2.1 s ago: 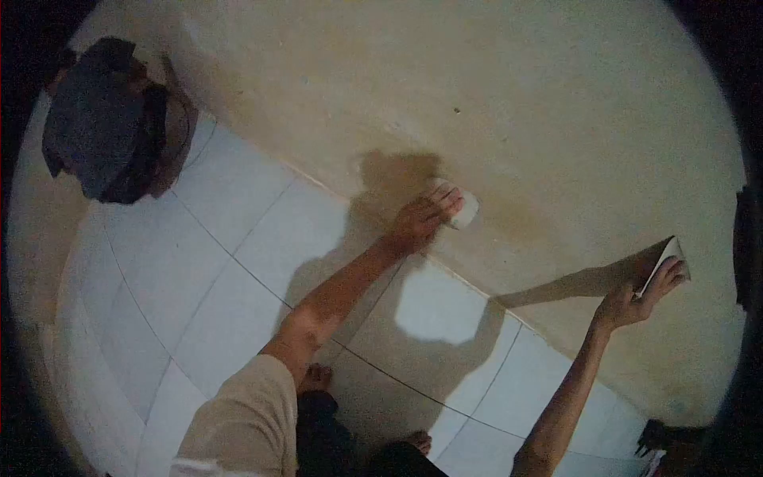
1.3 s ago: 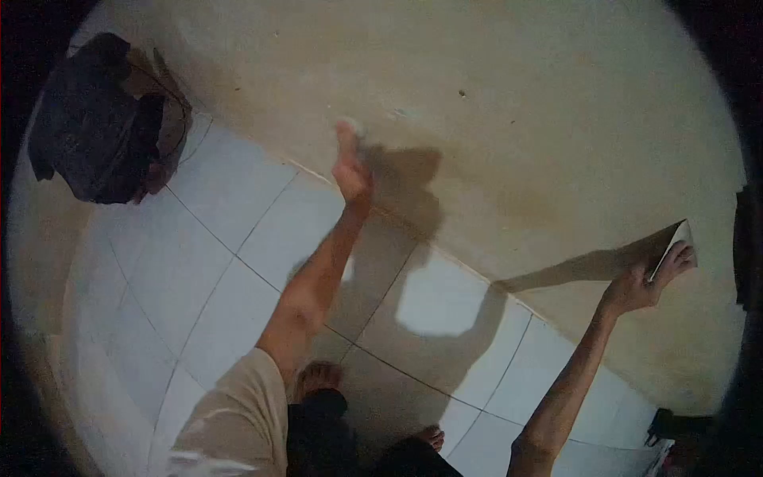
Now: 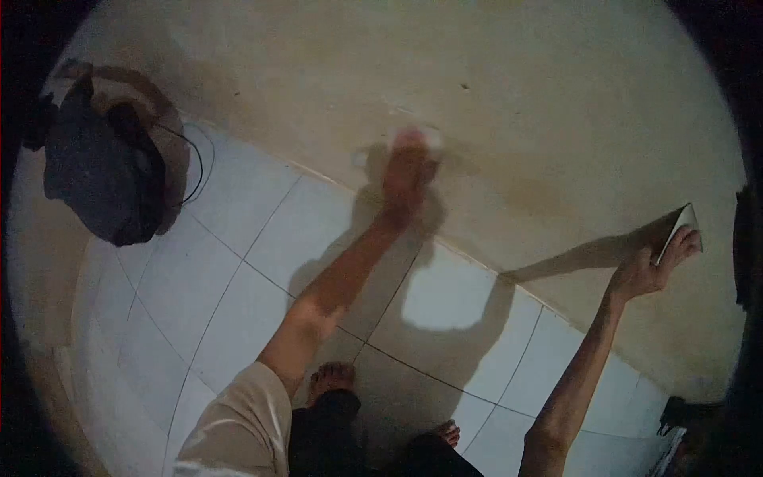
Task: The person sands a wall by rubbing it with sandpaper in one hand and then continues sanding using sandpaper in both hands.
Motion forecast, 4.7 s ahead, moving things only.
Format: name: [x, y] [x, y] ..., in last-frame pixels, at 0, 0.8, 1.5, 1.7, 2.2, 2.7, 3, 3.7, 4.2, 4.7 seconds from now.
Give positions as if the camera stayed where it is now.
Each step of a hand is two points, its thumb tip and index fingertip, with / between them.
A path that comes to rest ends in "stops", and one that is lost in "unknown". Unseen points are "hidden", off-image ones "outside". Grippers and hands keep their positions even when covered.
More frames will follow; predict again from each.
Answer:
small folded sandpaper piece: [416, 141] [459, 177] [488, 179] [465, 162] [513, 216] [496, 193] [555, 227] outside [414, 37] [422, 59]
larger white-backed sandpaper sheet: [683, 231] [682, 235] [681, 233] [678, 236] [679, 241] [683, 253] [686, 249] [508, 235] [518, 229] [529, 223]
left hand: [409, 158]/[410, 133] [441, 190]/[463, 172] [470, 189]/[495, 177] [459, 178]/[477, 158] [491, 225]/[521, 213] [486, 208]/[508, 190] [537, 241]/[572, 232] outside [452, 31]/outside [473, 39]/outside
right hand: [657, 240]/[684, 222] [653, 246]/[684, 227] [654, 248]/[681, 225] [652, 255]/[682, 228] [652, 262]/[685, 233] [652, 273]/[688, 244] [655, 271]/[690, 236] [506, 261]/[488, 234] [523, 242]/[507, 216] [530, 247]/[522, 214]

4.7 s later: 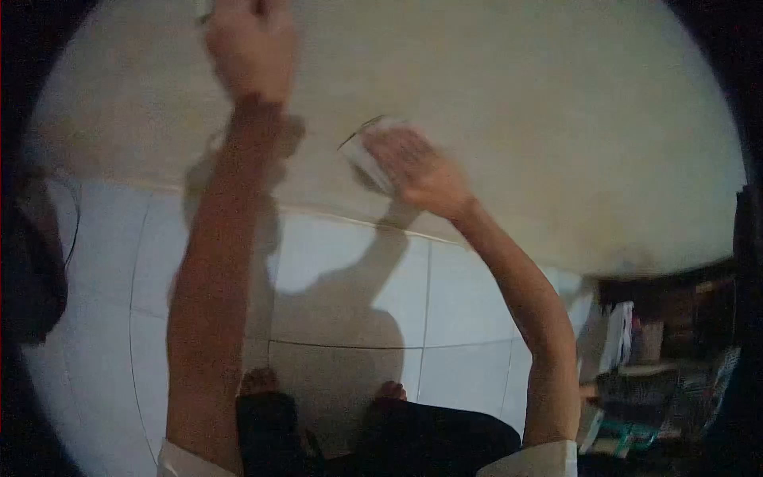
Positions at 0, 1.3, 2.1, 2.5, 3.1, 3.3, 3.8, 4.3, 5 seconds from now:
small folded sandpaper piece: [215, 10] outside outside outside outside outside outside outside outside
larger white-backed sandpaper sheet: [381, 151] [388, 159] [397, 167] [400, 168] [396, 175] [413, 157] [406, 168] [429, 148] [434, 152]
left hand: outside outside outside outside outside outside outside outside [274, 3]/outside
right hand: [391, 176]/[370, 144] [388, 173]/[376, 140] [391, 187]/[378, 158] [399, 191]/[382, 160] [403, 194]/[379, 171] [399, 183]/[388, 151] [404, 188]/[383, 161] [416, 171]/[408, 139] [423, 173]/[421, 140]

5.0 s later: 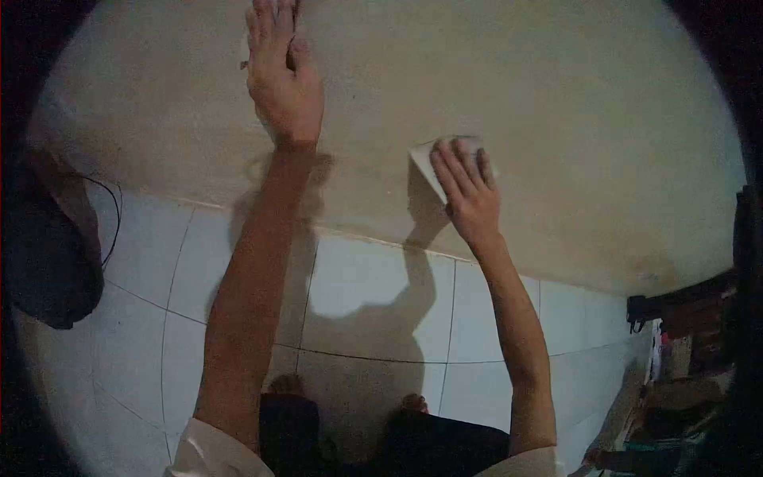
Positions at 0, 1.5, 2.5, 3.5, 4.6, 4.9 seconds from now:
small folded sandpaper piece: [271, 26] [278, 20] [286, 15] [289, 26] [305, 34] [302, 31]
larger white-backed sandpaper sheet: [449, 165] [392, 177] [484, 196] [526, 195] [462, 186] [508, 167]
left hand: [301, 36]/outside [305, 27]/outside [309, 34]/[286, 3] [316, 45]/[290, 33] [329, 49]/[297, 22] [325, 50]/[293, 25]
right hand: [441, 185]/[436, 154] [387, 205]/[373, 173] [474, 205]/[476, 181] [510, 201]/[532, 184] [449, 204]/[457, 172] [481, 171]/[502, 145]

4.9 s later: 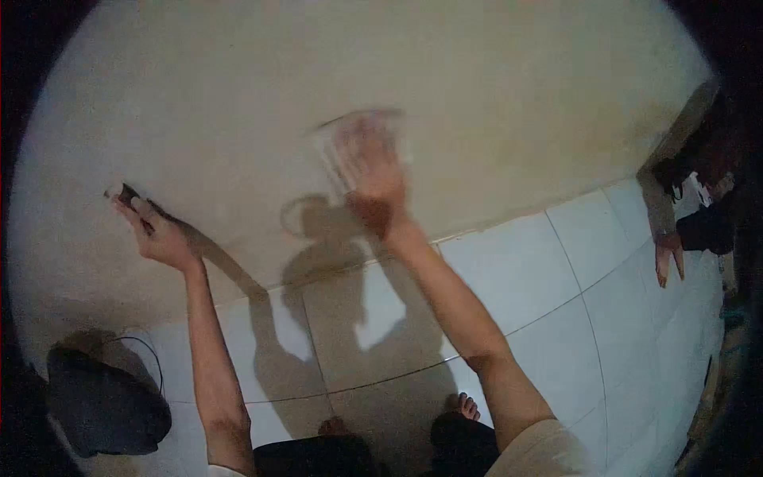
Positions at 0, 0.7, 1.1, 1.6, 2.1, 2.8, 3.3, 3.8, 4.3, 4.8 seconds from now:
larger white-backed sandpaper sheet: [358, 145] [490, 105] [461, 167] [433, 197] [417, 205] [318, 232] [351, 217] [312, 218] [292, 230] [287, 234]
right hand: [337, 170]/[327, 135] [458, 133]/[465, 90] [442, 182]/[450, 150] [411, 216]/[413, 186] [404, 219]/[394, 199] [321, 258]/[295, 243] [361, 240]/[332, 225] [321, 247]/[295, 230] [298, 257]/[272, 241] [290, 260]/[264, 247]

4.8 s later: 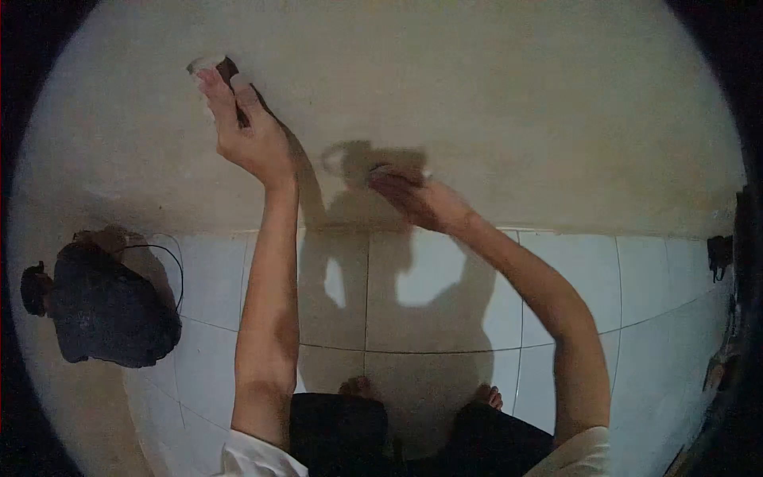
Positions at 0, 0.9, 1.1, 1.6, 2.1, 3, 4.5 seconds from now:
small folded sandpaper piece: [215, 79] [225, 77] [231, 73] [236, 71] stops
larger white-backed sandpaper sheet: [397, 180] [418, 175] [501, 195] [467, 189] [466, 193] [475, 195] [465, 185]
left hand: [246, 84]/[211, 72] [254, 90]/[224, 88] [260, 82]/[225, 75] [265, 79]/[230, 73] [269, 75]/[231, 69] [267, 78]/[234, 68] [267, 76]/[238, 60]
right hand: [391, 207]/[368, 185] [417, 199]/[398, 179] [494, 214]/[479, 194] [461, 214]/[448, 191] [461, 218]/[446, 193] [479, 217]/[464, 194] [471, 209]/[452, 188]

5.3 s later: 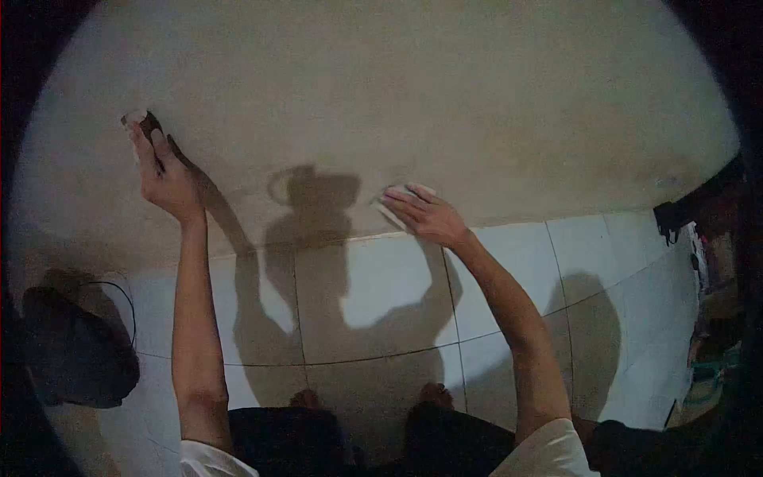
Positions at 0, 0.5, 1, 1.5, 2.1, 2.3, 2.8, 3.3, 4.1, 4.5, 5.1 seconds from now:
larger white-backed sandpaper sheet: [405, 204] [383, 205] [403, 204] [413, 206] [410, 206] [382, 204] [379, 195] [443, 170] [440, 157] [467, 143] [471, 137]
right hand: [409, 221]/[389, 202] [386, 224]/[365, 205] [409, 221]/[387, 203] [418, 222]/[400, 206] [415, 223]/[397, 206] [396, 224]/[374, 208] [380, 222]/[360, 200] [434, 186]/[426, 163] [437, 173]/[434, 148] [449, 159]/[460, 128] [462, 155]/[467, 122]

